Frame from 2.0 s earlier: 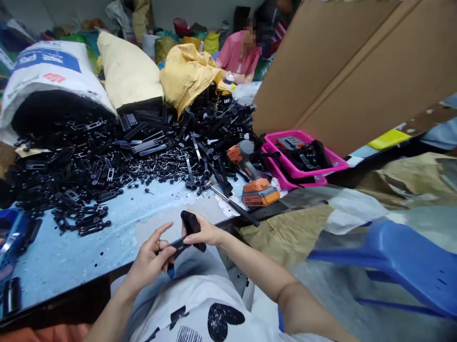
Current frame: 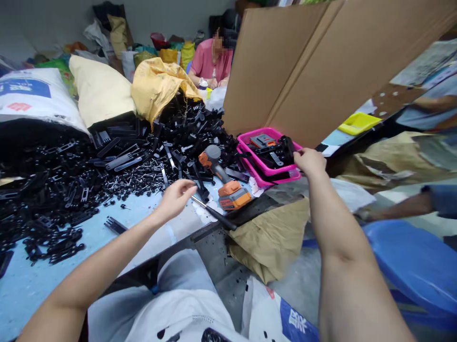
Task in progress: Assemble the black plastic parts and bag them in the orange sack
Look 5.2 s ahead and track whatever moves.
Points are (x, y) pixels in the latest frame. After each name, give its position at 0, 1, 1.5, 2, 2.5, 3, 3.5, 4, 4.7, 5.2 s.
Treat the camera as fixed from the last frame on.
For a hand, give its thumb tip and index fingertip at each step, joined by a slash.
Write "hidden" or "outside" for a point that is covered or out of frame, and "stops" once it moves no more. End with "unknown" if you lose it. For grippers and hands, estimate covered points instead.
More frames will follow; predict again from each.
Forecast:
black hinged plastic assembly: hidden (313, 174) (300, 172) (288, 171) (277, 158) hidden hidden hidden hidden hidden
pink basket with battery and parts: (271, 152) (276, 150) (277, 150) (273, 148) (270, 118) (271, 154) stops
long black plastic cover: hidden hidden hidden hidden hidden hidden hidden hidden (112, 165) (118, 238)
left hand: (195, 188)/(195, 185) (266, 154)/(263, 152) (269, 158)/(268, 159) (265, 151)/(265, 150) (265, 125)/(265, 124) (273, 157)/(273, 159) (282, 175)/(276, 177) (172, 255)/(174, 241) (85, 250)/(89, 242) (61, 253)/(65, 242)

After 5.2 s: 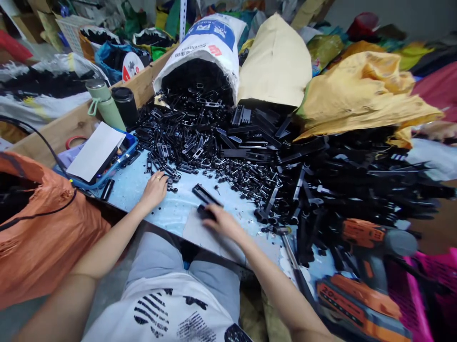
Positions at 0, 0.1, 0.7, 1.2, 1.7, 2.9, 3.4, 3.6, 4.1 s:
black plastic channel piece: (207, 197) (214, 186) stops
long black plastic cover: (207, 213) (223, 198) (220, 211) (223, 224) (227, 218) (197, 209) (196, 208) (221, 232) (236, 239)
black plastic link arm: (164, 177) (167, 175) (191, 196) (201, 217) (212, 217) (204, 220) (206, 222) (208, 218) (217, 240)
left hand: (166, 184)/(170, 177) (170, 181)/(172, 175) (195, 196)/(191, 189) (203, 218)/(206, 210) (213, 221)/(218, 209) (209, 216)/(215, 215) (212, 218)/(218, 218) (210, 210)/(212, 211) (209, 243)/(210, 236)
right hand: (205, 223)/(205, 212) (214, 208)/(216, 197) (216, 214)/(220, 202) (225, 231)/(223, 217) (222, 225)/(219, 205) (251, 209)/(245, 196) (229, 219)/(225, 206) (217, 219)/(222, 200) (233, 244)/(230, 231)

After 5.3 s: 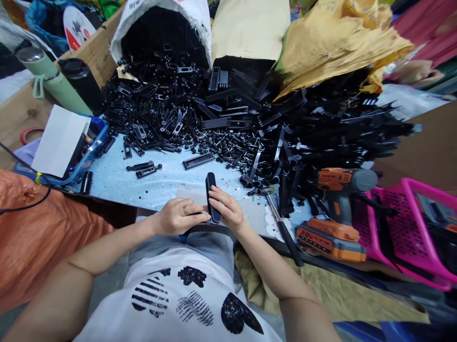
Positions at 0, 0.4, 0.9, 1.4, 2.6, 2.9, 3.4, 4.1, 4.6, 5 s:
long black plastic cover: (213, 198) (209, 198) (210, 198) (220, 193) (218, 185) (217, 185) stops
black plastic link arm: (202, 214) (202, 215) (203, 215) (203, 209) (200, 200) (200, 199) (199, 199) (191, 202) stops
left hand: (199, 218)/(208, 217) (201, 219)/(210, 218) (201, 218)/(209, 214) (202, 212)/(198, 207) (196, 202)/(199, 202) (197, 201)/(201, 199) (197, 201)/(200, 200) (190, 205)/(188, 202) stops
right hand: (209, 210)/(207, 203) (209, 212)/(209, 202) (211, 208)/(211, 200) (213, 201)/(219, 199) (201, 203)/(200, 199) (203, 202)/(202, 199) (201, 202)/(200, 199) (199, 198)/(200, 202) stops

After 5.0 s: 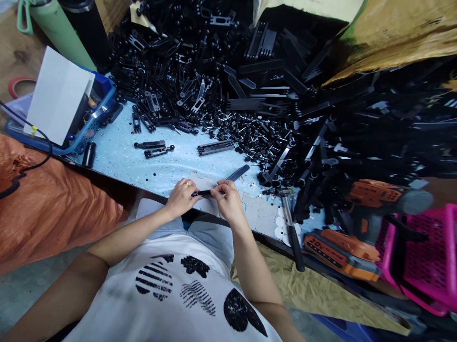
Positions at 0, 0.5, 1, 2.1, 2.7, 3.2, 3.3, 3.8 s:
right hand: (213, 189)/(214, 194) (213, 189)/(214, 194) (213, 189)/(213, 193) (213, 189)/(214, 193) (213, 189)/(213, 193) (212, 189)/(212, 193) (212, 189)/(212, 194) (239, 188)/(230, 174)

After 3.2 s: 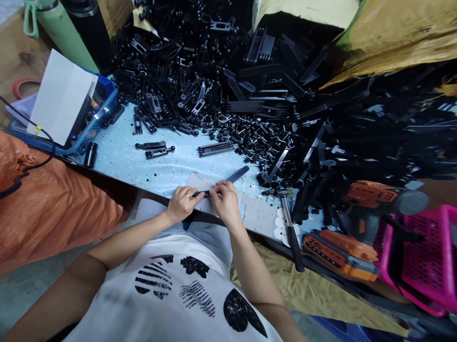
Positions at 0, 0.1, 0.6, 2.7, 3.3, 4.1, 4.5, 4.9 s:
long black plastic cover: (234, 177) (235, 177) (236, 177) (232, 194) (238, 197) (240, 198) (245, 208) (242, 208)
black plastic link arm: (202, 194) (202, 194) (212, 191) hidden hidden (232, 196) (225, 208) (225, 213)
left hand: (197, 198)/(204, 195) (197, 198)/(204, 195) (200, 197)/(208, 193) (227, 187)/(235, 169) (236, 191)/(246, 172) (244, 202)/(237, 203) (221, 210)/(227, 201) (225, 217)/(227, 210)
right hand: (212, 190)/(212, 194) (212, 190)/(212, 194) (239, 189)/(230, 175) (233, 196)/(236, 172) (233, 201)/(238, 175) (244, 209)/(235, 184) (250, 209)/(247, 199) (243, 206)/(241, 200)

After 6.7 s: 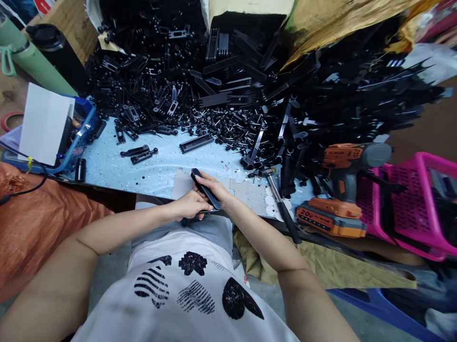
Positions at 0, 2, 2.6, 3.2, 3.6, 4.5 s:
long black plastic cover: (206, 189) (206, 180) (194, 182) (187, 179) stops
black plastic link arm: (208, 209) hidden hidden (208, 190) stops
left hand: (212, 207)/(206, 216) (198, 168)/(203, 149) (189, 177)/(183, 163) (203, 184)/(205, 174) (208, 200)/(204, 179) (210, 196)/(205, 183)

